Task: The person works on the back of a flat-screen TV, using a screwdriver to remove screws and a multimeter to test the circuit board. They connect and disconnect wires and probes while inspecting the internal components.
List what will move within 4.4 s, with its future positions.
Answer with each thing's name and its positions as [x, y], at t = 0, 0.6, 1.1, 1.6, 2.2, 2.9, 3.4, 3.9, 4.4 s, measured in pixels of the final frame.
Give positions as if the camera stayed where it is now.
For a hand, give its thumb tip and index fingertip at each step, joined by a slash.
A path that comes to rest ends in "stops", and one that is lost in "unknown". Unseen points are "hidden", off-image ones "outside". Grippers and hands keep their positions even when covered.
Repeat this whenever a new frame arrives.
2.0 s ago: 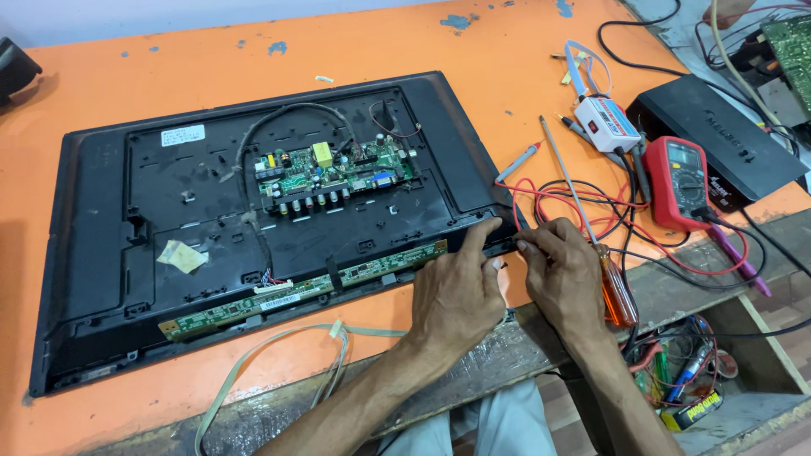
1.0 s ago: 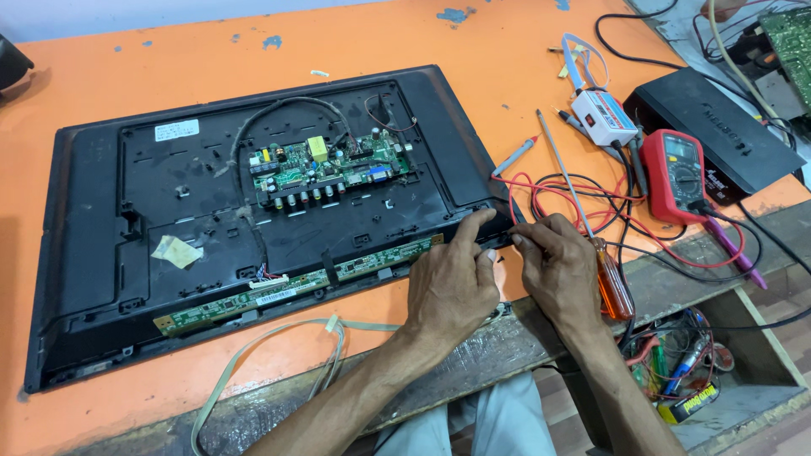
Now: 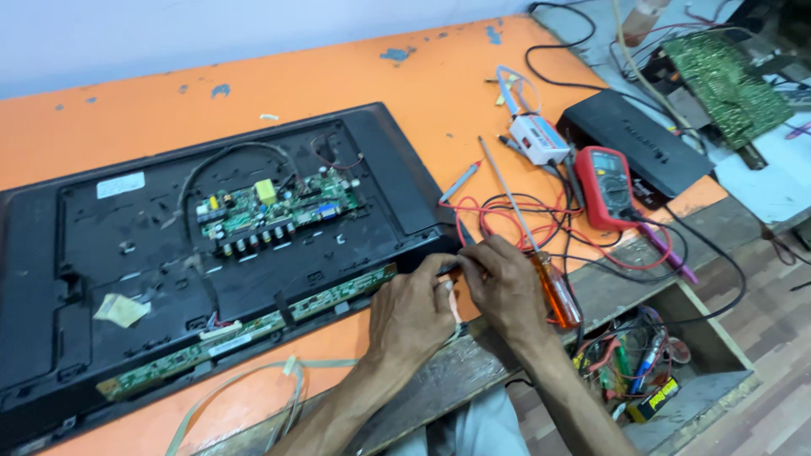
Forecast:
left hand: [449, 281]/[454, 260] [433, 269]/[432, 243] [358, 212]/[361, 185] [355, 208]/[355, 181] stops
right hand: [464, 259]/[466, 252] [452, 265]/[470, 263] [455, 287]/[464, 273] [422, 293]/[423, 285] [403, 296]/[397, 285] [395, 292]/[400, 282] [392, 293]/[397, 283] [396, 290]/[396, 281] [389, 292]/[399, 283]

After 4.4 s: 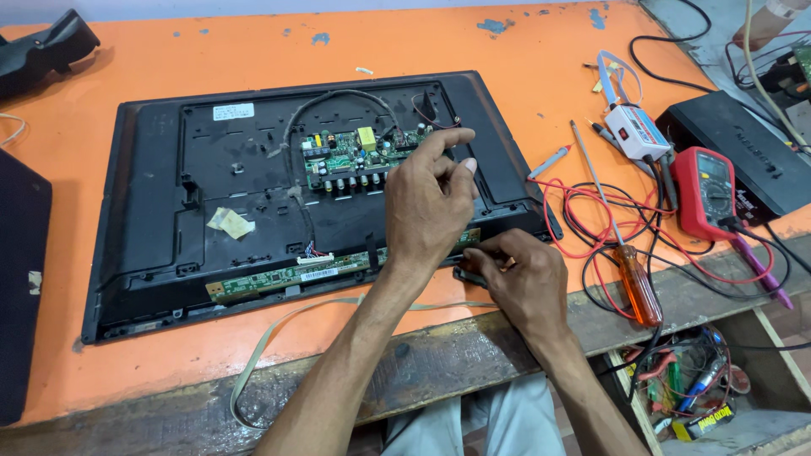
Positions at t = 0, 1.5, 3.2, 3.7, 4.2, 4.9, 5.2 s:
pale flat ribbon cable with small black board: [332, 300] [354, 282] outside hidden hidden hidden hidden
left hand: [467, 166]/[470, 137] [281, 222]/[263, 176] outside unknown
right hand: [471, 253]/[482, 247] [400, 329]/[357, 327] [387, 348]/[372, 340] [772, 304]/[762, 288] [774, 181]/outside [656, 211]/[646, 201] [487, 249]/[482, 229]

